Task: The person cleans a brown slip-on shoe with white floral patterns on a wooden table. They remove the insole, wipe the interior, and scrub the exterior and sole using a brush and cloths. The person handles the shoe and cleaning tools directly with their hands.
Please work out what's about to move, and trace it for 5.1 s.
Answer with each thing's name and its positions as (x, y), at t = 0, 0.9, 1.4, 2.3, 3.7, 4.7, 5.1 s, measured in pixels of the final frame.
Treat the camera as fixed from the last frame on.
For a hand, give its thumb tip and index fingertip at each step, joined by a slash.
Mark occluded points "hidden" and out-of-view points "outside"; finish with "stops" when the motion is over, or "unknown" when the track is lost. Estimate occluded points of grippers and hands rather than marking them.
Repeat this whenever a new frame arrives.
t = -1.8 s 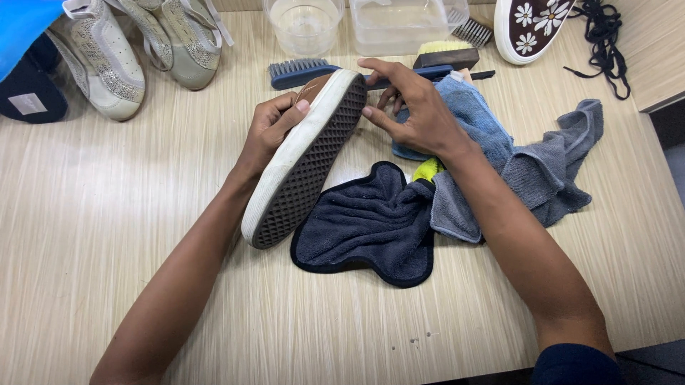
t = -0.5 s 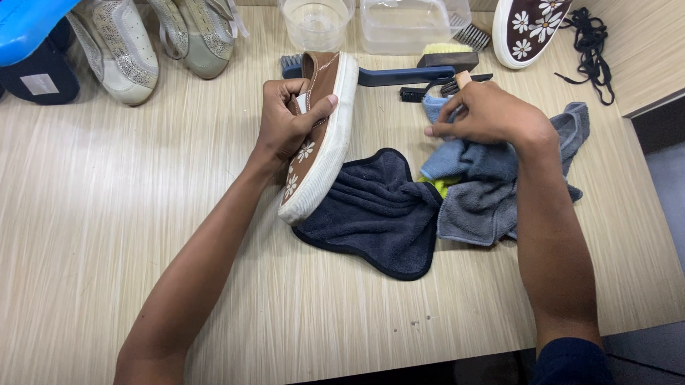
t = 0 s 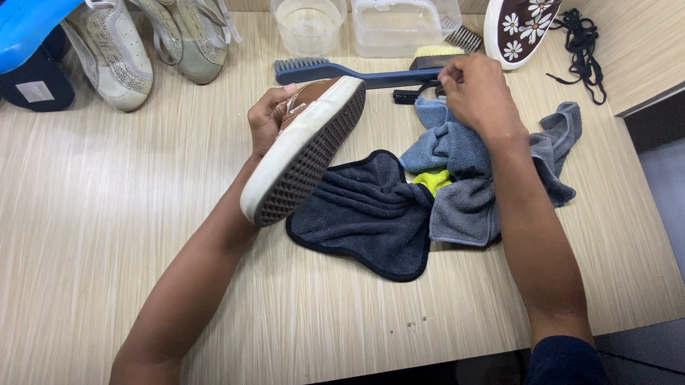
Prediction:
brown slip-on shoe with white flowers: (304, 148) (313, 154) (315, 151) (311, 153) (313, 154) (314, 149) (317, 155)
wooden brush with white bristles: (452, 28) (452, 28) (452, 28) outside (497, 13) (411, 92) (356, 141)
dark brown slip-on shoe with white flowers: (521, 26) (521, 26) (521, 26) (521, 26) (507, 53) (499, 3) (505, 18)
light blue cloth: (449, 144) (458, 141) (449, 130) stops
left hand: (294, 87)/(311, 89) (310, 106)/(305, 126) (311, 100)/(294, 128) (309, 100)/(293, 128) (310, 101)/(290, 130) (322, 104)/(304, 127) (342, 121)/(314, 133)
right hand: (442, 75)/(444, 76) (445, 119)/(439, 114) (477, 44)/(460, 31) (467, 7)/outside (477, 51)/(505, 14) outside (358, 180)/(350, 141)

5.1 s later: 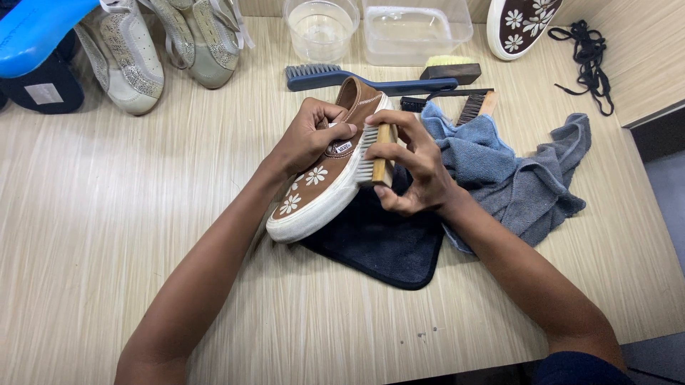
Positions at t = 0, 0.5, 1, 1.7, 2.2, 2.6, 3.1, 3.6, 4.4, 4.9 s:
brown slip-on shoe with white flowers: (332, 166) (341, 172) (342, 173) (345, 174) (348, 140) (298, 135) (289, 137) (291, 131) (348, 158) (380, 161)
wooden brush with white bristles: (378, 155) (424, 88) (412, 101) (409, 104) (426, 94) (412, 104) (397, 115) (402, 117) (428, 147) (438, 147)
left hand: (357, 132)/(329, 143) (339, 120)/(344, 151) (351, 137)/(382, 127) (359, 153)/(382, 129) (340, 173)/(359, 160) (321, 159)/(326, 155) (383, 153)/(370, 114) (360, 172)/(381, 142) (373, 198)/(349, 184) (351, 230)/(372, 209)
right hand: (374, 192)/(367, 153) (402, 106)/(416, 74) (412, 116)/(423, 70) (404, 122)/(420, 76) (425, 99)/(435, 70) (403, 116)/(415, 89) (386, 134)/(404, 103) (391, 130)/(404, 101) (442, 182)/(446, 130) (456, 177)/(454, 137)

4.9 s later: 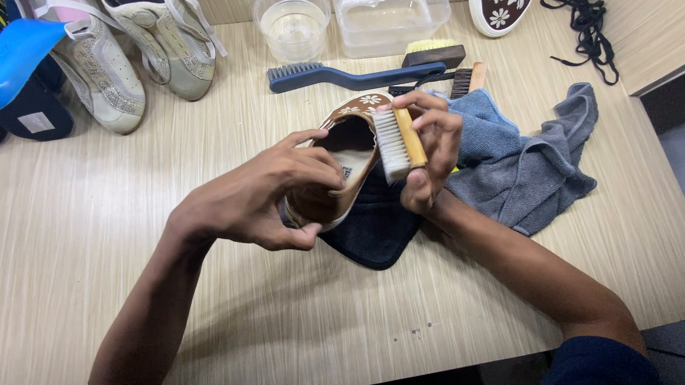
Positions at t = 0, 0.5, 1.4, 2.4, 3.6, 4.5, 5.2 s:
brown slip-on shoe with white flowers: (340, 160) (318, 137) (338, 142) (328, 134) (322, 145) (318, 158) (321, 152)
wooden brush with white bristles: (399, 140) (381, 127) (391, 120) (381, 115) (361, 144) (366, 122) (381, 122)
left hand: (315, 234)/(336, 211) (263, 176)/(249, 174) (326, 180)/(309, 174) (331, 164)/(329, 146) (346, 164)/(335, 174) (352, 148)/(352, 134) (356, 140)/(361, 130)
right hand: (418, 171)/(417, 128) (370, 161)/(393, 125) (410, 123)/(383, 104) (356, 133)/(391, 84) (352, 180)/(380, 124) (349, 158)/(383, 109) (357, 157)/(413, 123)

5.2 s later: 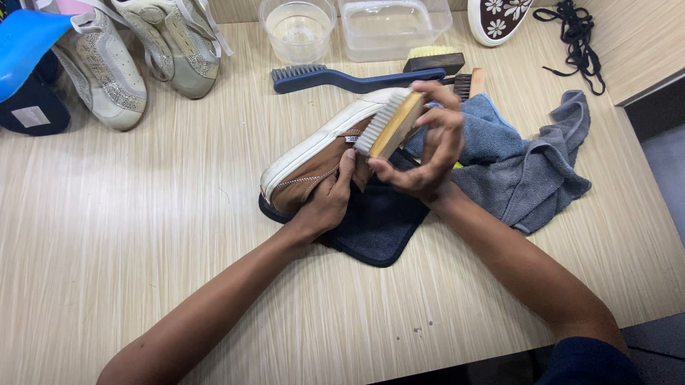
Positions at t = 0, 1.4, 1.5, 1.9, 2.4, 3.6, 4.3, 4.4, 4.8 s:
brown slip-on shoe with white flowers: (330, 152) (330, 107) (330, 106) (331, 107) (335, 101) (332, 93) stops
wooden brush with white bristles: (391, 124) (393, 72) (391, 65) (388, 71) (417, 64) (407, 60) (347, 119) (372, 89) (367, 83)
left hand: (365, 141)/(367, 132) (337, 102)/(353, 107) (336, 98)/(351, 96) (330, 99)/(342, 91) (340, 95)/(339, 79) (313, 82)/(345, 71) (313, 82)/(349, 80) stops
right hand: (366, 158)/(422, 126) (388, 84)/(407, 59) (376, 70)/(404, 45) (353, 74)/(403, 73) (387, 57)/(435, 72) (375, 73)/(429, 49) (345, 145)/(351, 114) (349, 116)/(367, 89) (346, 107)/(370, 71)

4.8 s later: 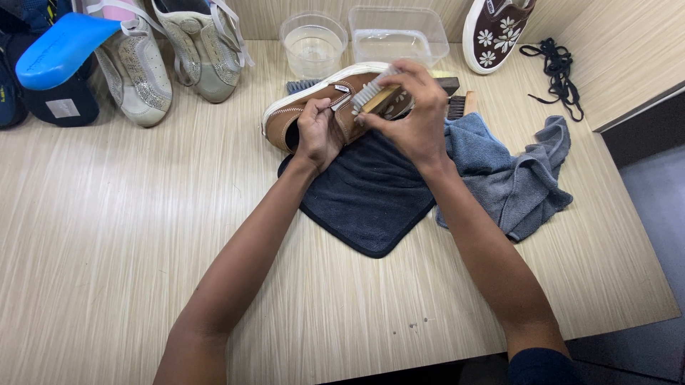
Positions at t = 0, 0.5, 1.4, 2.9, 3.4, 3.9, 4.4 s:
wooden brush with white bristles: (377, 94) (366, 102) (415, 93) (387, 122) (392, 133) (398, 116) (385, 105)
left hand: (328, 98)/(358, 91) (327, 90)/(359, 96) (327, 91)/(358, 92) (321, 93)/(352, 106) (318, 94)/(350, 102) stops
right hand: (356, 115)/(380, 83) (351, 116)/(372, 91) (403, 90)/(416, 85) (372, 123)/(381, 116) (387, 150)/(394, 121) (385, 126)/(405, 116) (383, 109)/(365, 104)

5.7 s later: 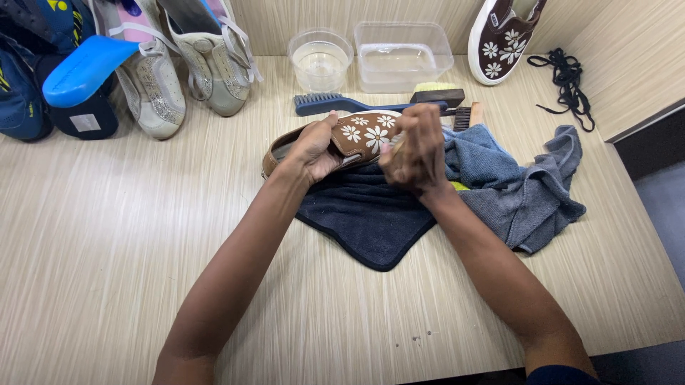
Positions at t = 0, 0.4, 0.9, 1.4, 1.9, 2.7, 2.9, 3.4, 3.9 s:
brown slip-on shoe with white flowers: (345, 143) (345, 138) (348, 142) (345, 139) (347, 139) (350, 137) (350, 135) (353, 132) (354, 131)
wooden brush with white bristles: (398, 141) (413, 124) (414, 130) (408, 135) (413, 130) (421, 117) (363, 171) (361, 170) (387, 135)
left hand: (336, 113)/(346, 125) (330, 112)/(346, 122) (332, 112)/(349, 124) (329, 111)/(349, 122) (328, 112)/(349, 122) (358, 101)/(369, 119) (352, 103)/(374, 122) (371, 126)/(378, 140) (380, 127)/(383, 154)
right hand: (385, 147)/(396, 137) (408, 121)/(415, 118) (403, 129)/(415, 124) (398, 134)/(406, 126) (400, 129)/(412, 125) (410, 112)/(420, 108) (359, 179)/(353, 164) (354, 178)/(354, 162) (375, 141)/(385, 130)

